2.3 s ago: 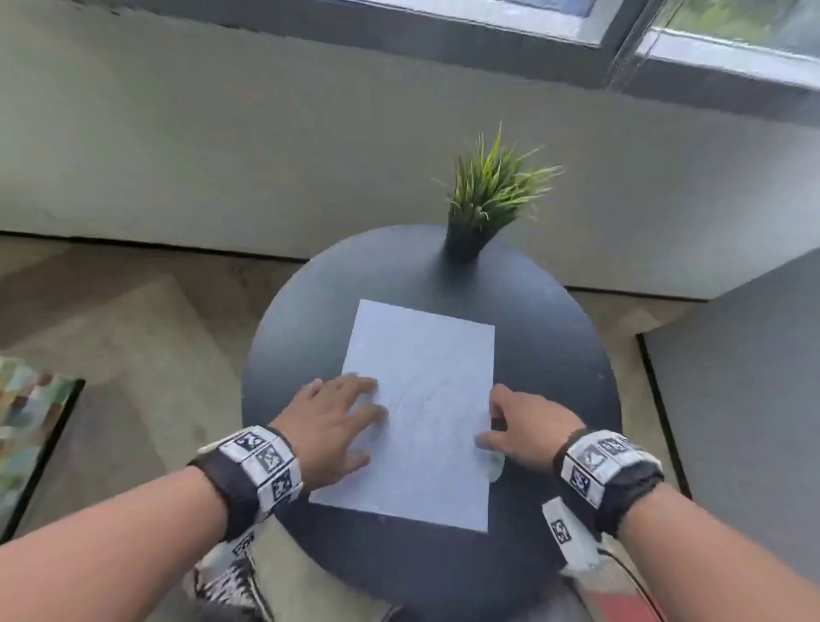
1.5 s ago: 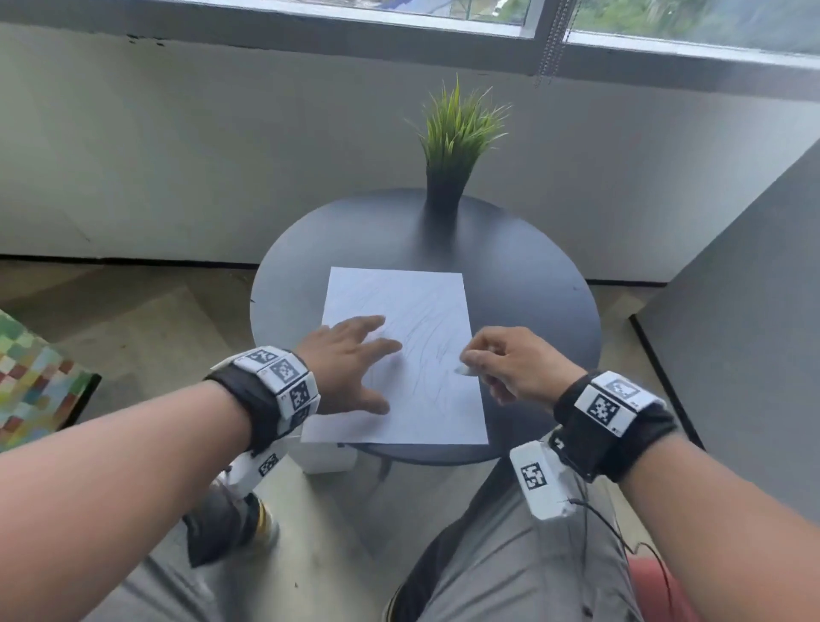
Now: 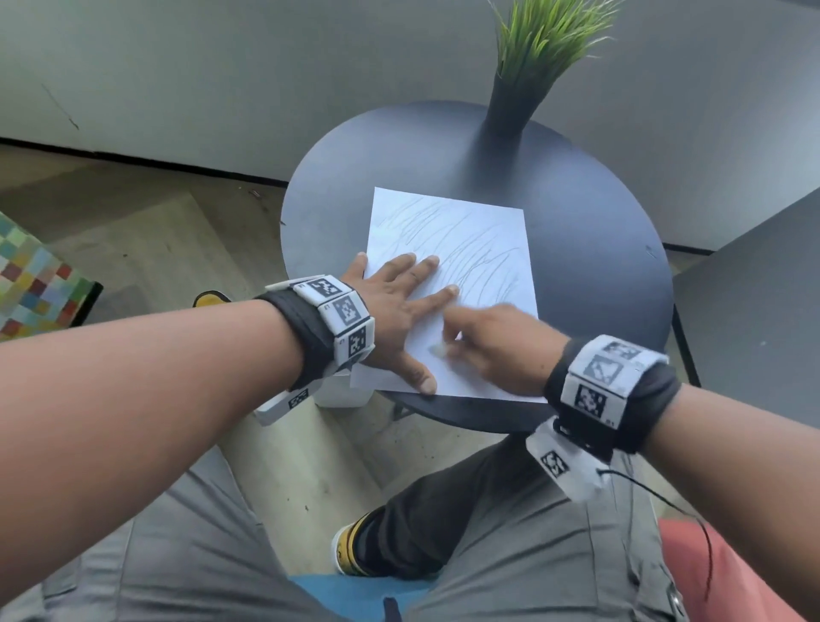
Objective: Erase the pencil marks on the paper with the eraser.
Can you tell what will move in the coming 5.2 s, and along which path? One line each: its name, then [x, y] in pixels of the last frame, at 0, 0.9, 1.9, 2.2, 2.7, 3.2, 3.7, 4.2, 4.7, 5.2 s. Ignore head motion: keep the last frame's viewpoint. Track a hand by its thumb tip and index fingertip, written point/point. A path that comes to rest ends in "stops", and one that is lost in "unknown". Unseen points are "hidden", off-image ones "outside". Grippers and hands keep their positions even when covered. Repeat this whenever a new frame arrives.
small white eraser: [439, 349] [475, 309] [464, 327] [483, 302] [484, 309] [451, 375] [484, 330] [459, 387] [479, 355] [498, 326]
left hand: [438, 390]/[454, 283] [424, 390]/[453, 283] [401, 391]/[459, 293] [404, 389]/[458, 295] [441, 391]/[463, 291] [430, 395]/[468, 293] [430, 396]/[470, 293] [446, 406]/[467, 297] [443, 407]/[478, 295] [443, 406]/[478, 293]
right hand: [442, 349]/[454, 343] [472, 305]/[492, 306] [460, 324]/[477, 319] [485, 296]/[506, 299] [483, 304]/[494, 302] [480, 383]/[462, 375] [484, 333]/[491, 326] [468, 393]/[468, 383] [483, 355]/[490, 344] [499, 331]/[512, 326]

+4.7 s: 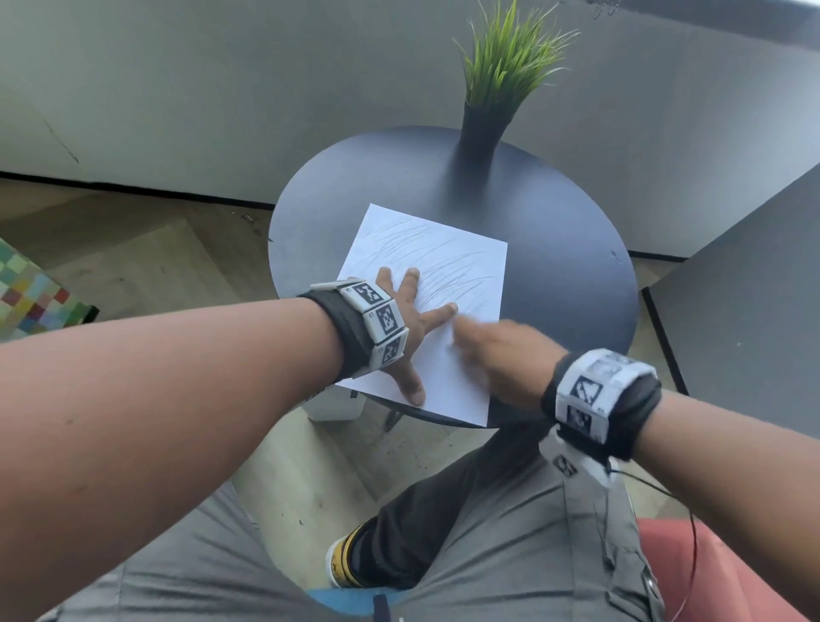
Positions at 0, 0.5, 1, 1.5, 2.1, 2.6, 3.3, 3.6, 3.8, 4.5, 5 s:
white paper with pencil marks: [425, 308] [424, 307] [413, 331] [408, 344] [407, 344] [407, 344] [407, 344] [407, 344] [408, 344] [432, 328] [429, 329]
small white eraser: [454, 354] [471, 327] [479, 321] [479, 304] [466, 322] [470, 301] [432, 333] [427, 358] [450, 320] [453, 310] [445, 326]
left hand: [422, 404]/[453, 299] [423, 403]/[454, 298] [452, 379]/[445, 311] [440, 400]/[460, 291] [436, 400]/[461, 290] [436, 399]/[457, 289] [436, 400]/[449, 287] [437, 401]/[450, 287] [439, 398]/[449, 286] [425, 396]/[440, 291] [416, 402]/[439, 293]
right hand: [458, 353]/[465, 344] [472, 331]/[484, 326] [480, 318]/[493, 322] [486, 310]/[497, 308] [476, 333]/[482, 325] [474, 302]/[489, 298] [449, 338]/[442, 323] [448, 359]/[442, 346] [455, 328]/[457, 318] [461, 310]/[471, 304] [441, 369]/[430, 360]

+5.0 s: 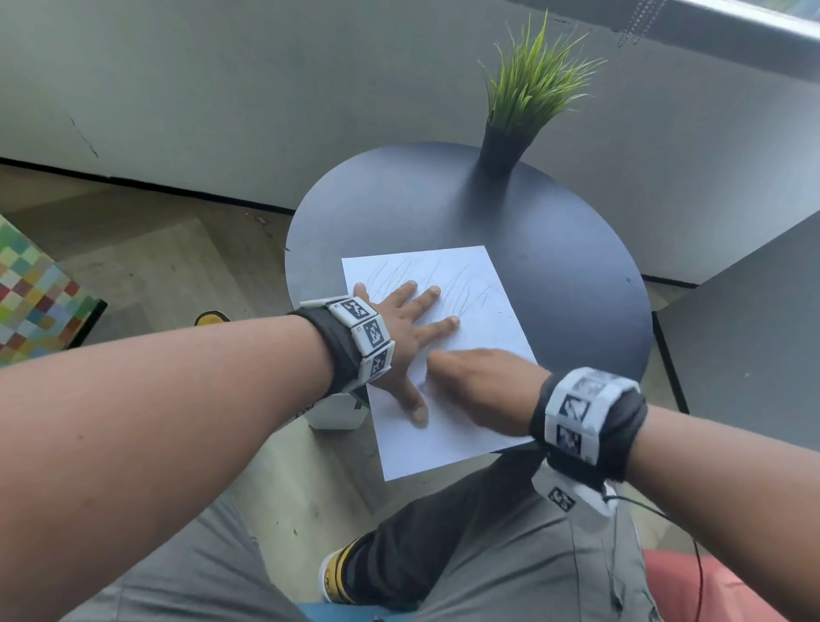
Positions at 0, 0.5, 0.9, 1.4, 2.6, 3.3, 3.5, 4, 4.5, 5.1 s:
white paper with pencil marks: [442, 349] [442, 349] [440, 347] [456, 338] [460, 332] [469, 336] [469, 336] [469, 336] [469, 336] [470, 309]
small white eraser: [459, 347] [450, 365] [442, 381] [432, 402] [493, 345] [424, 376] [420, 390] [446, 354] [435, 396] [471, 333]
left hand: [425, 423]/[453, 313] [425, 422]/[452, 312] [426, 422]/[453, 313] [427, 425]/[444, 319] [433, 414]/[432, 316] stops
right hand: [453, 391]/[442, 381] [463, 362]/[459, 351] [462, 411]/[450, 400] [438, 403]/[454, 395] [493, 341]/[509, 347] [434, 374]/[437, 367] [428, 390]/[435, 381] [447, 352]/[460, 350] [438, 400]/[447, 391] [472, 329]/[485, 334]

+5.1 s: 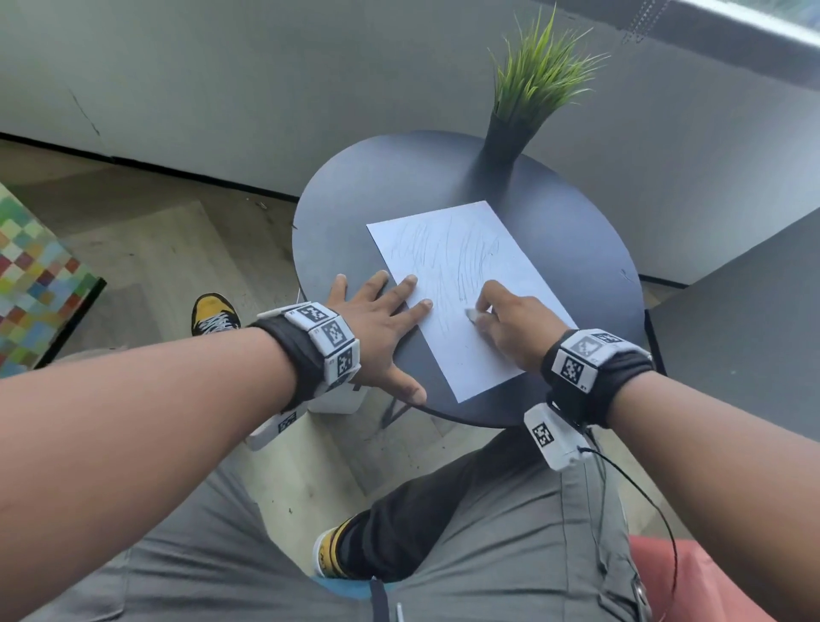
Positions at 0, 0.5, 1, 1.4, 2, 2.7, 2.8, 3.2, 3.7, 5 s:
white paper with pencil marks: [471, 290] [481, 300] [478, 306] [478, 306] [478, 306] [503, 359] [504, 352] [497, 345] stops
small white eraser: [471, 314] [452, 341] [455, 346] [463, 349] [466, 332] [456, 309] [458, 311] [445, 313] [446, 332] [458, 320]
right hand: [472, 310]/[485, 315] [453, 339]/[464, 339] [451, 342]/[465, 342] [462, 349]/[477, 350] [464, 326]/[480, 329] [453, 308]/[468, 302] [456, 309]/[472, 306] [446, 312]/[456, 308] [444, 330]/[465, 328] [460, 315]/[474, 314]

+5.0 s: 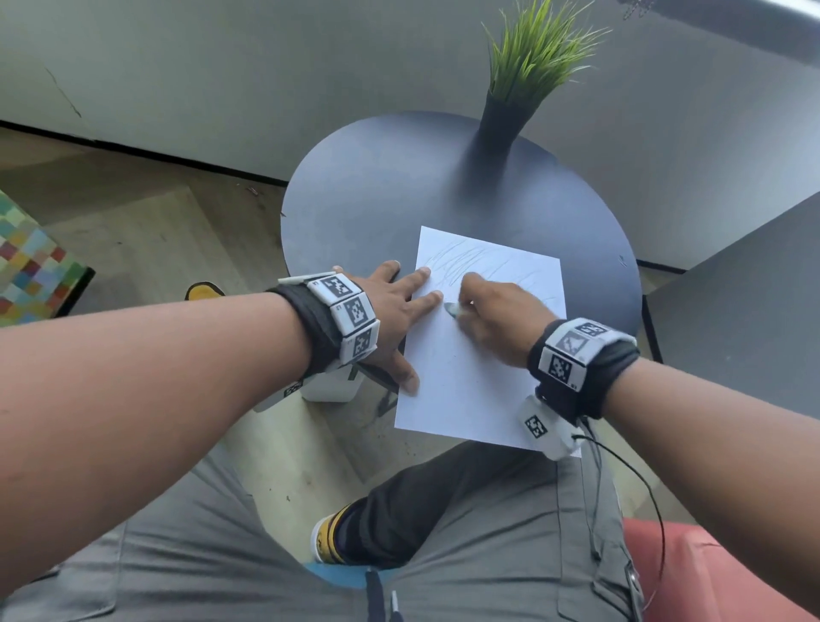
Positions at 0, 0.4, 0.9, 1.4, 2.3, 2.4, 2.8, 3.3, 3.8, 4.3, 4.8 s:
white paper with pencil marks: [489, 336] [489, 336] [489, 336] [489, 336] [473, 334] stops
small white eraser: [452, 309] [457, 314] [463, 319] [428, 374] [428, 370] [455, 323] [462, 318] [448, 346] [428, 349] [486, 320] [439, 362]
left hand: [422, 390]/[436, 291] [421, 392]/[440, 293] [425, 390]/[445, 293] [424, 392]/[446, 296] [430, 405]/[446, 300] [425, 405]/[450, 300] [422, 402]/[452, 299] [418, 399]/[449, 295] [416, 400]/[448, 297] [420, 398]/[461, 301] [420, 399]/[462, 301]
right hand: [454, 304]/[468, 303] [453, 353]/[451, 343] [463, 313]/[483, 315] [448, 381]/[458, 374] [445, 375]/[442, 368] [465, 332]/[464, 328] [476, 324]/[471, 317] [458, 350]/[468, 351] [448, 358]/[441, 350] [489, 320]/[503, 323] [461, 375]/[462, 368]

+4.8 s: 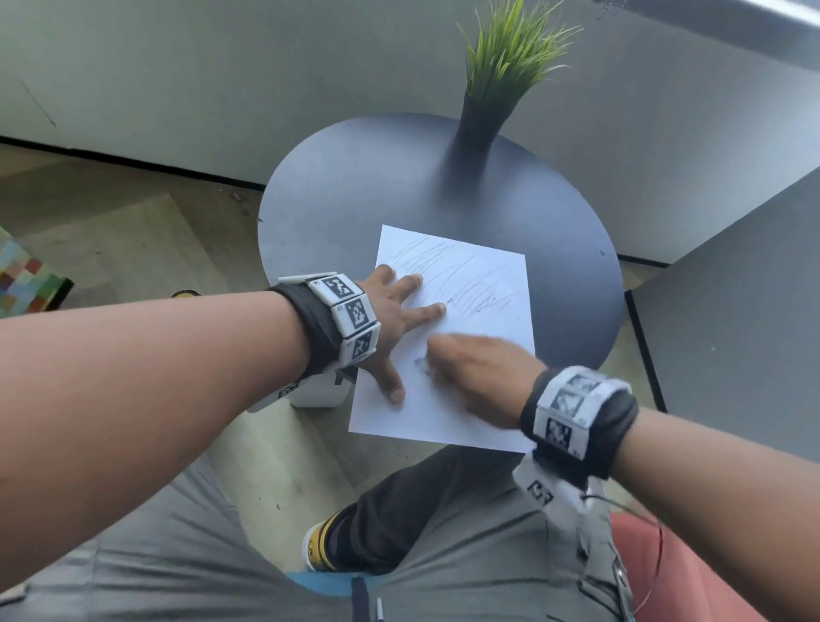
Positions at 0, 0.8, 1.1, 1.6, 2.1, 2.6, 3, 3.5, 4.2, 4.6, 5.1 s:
white paper with pencil marks: [450, 335] [463, 336] [476, 357] [475, 359] [475, 359] [475, 359] [475, 359] [475, 359] [447, 373] [441, 367] [437, 368]
small white eraser: [422, 364] [493, 300] [431, 307] [412, 327] [425, 305] [444, 306] [424, 338] [465, 304] [414, 351] [426, 325] [410, 359]
left hand: [402, 402]/[443, 302] [414, 367]/[400, 280] [421, 383]/[410, 278] [418, 387]/[406, 281] [419, 388]/[410, 283] [419, 391]/[424, 292] [417, 393]/[425, 293] [422, 391]/[432, 295] stops
right hand: [443, 376]/[445, 370] [501, 300]/[507, 305] [427, 301]/[431, 300] [409, 324]/[417, 317] [426, 303]/[437, 301] [439, 303]/[454, 303] [423, 335]/[435, 329] [458, 301]/[476, 304] [416, 350]/[425, 340] [432, 329]/[440, 321] [427, 360]/[423, 349]

